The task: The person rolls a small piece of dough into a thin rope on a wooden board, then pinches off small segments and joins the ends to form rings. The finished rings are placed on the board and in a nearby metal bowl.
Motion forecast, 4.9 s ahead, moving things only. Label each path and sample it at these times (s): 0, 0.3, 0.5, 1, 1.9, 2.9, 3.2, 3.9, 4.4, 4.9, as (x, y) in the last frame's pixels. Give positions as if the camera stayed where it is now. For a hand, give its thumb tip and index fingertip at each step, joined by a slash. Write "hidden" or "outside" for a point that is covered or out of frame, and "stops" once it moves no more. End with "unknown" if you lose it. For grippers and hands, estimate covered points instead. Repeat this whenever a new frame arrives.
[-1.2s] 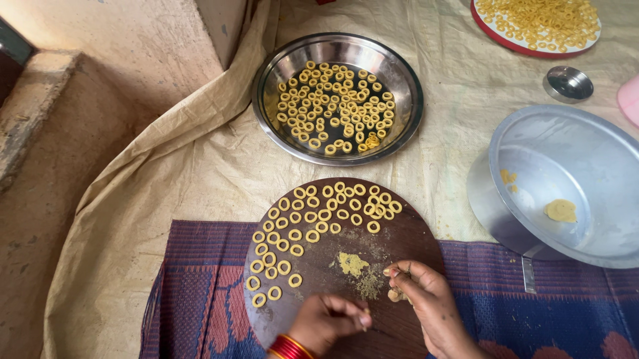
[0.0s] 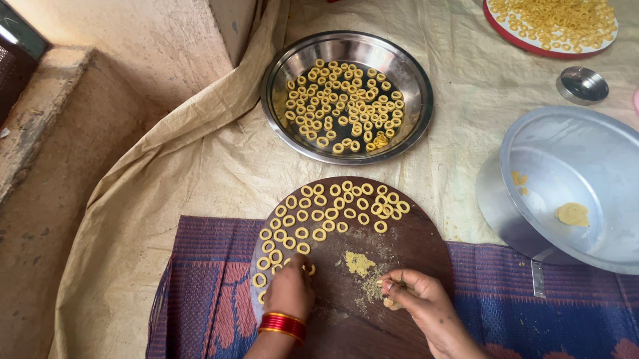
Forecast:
thin dough rope / ring: (381, 283) (381, 283) (384, 304) (378, 294) (371, 290) (370, 288) (370, 292) (368, 304) (338, 291) (323, 274)
small dough lump: (391, 302) (391, 303) (384, 315) (390, 302) (402, 295) (397, 299) (403, 287) (428, 262) (589, 226) hidden
left hand: (299, 273)/(305, 264) (304, 274)/(308, 261) (350, 292)/(357, 278) (357, 308)/(363, 296) (368, 302)/(374, 296) (363, 305)/(370, 291) (365, 304)/(368, 297) (368, 308)/(368, 310) (333, 294)/(334, 292) (311, 273)/(320, 270)
right hand: (388, 286)/(380, 283) (388, 288)/(378, 286) (385, 289)/(371, 293) (384, 299)/(377, 289) (387, 294)/(380, 280) (381, 301)/(383, 289) (397, 288)/(395, 275) (428, 252)/(424, 246) (573, 222)/(584, 208) (503, 251)/(502, 239)

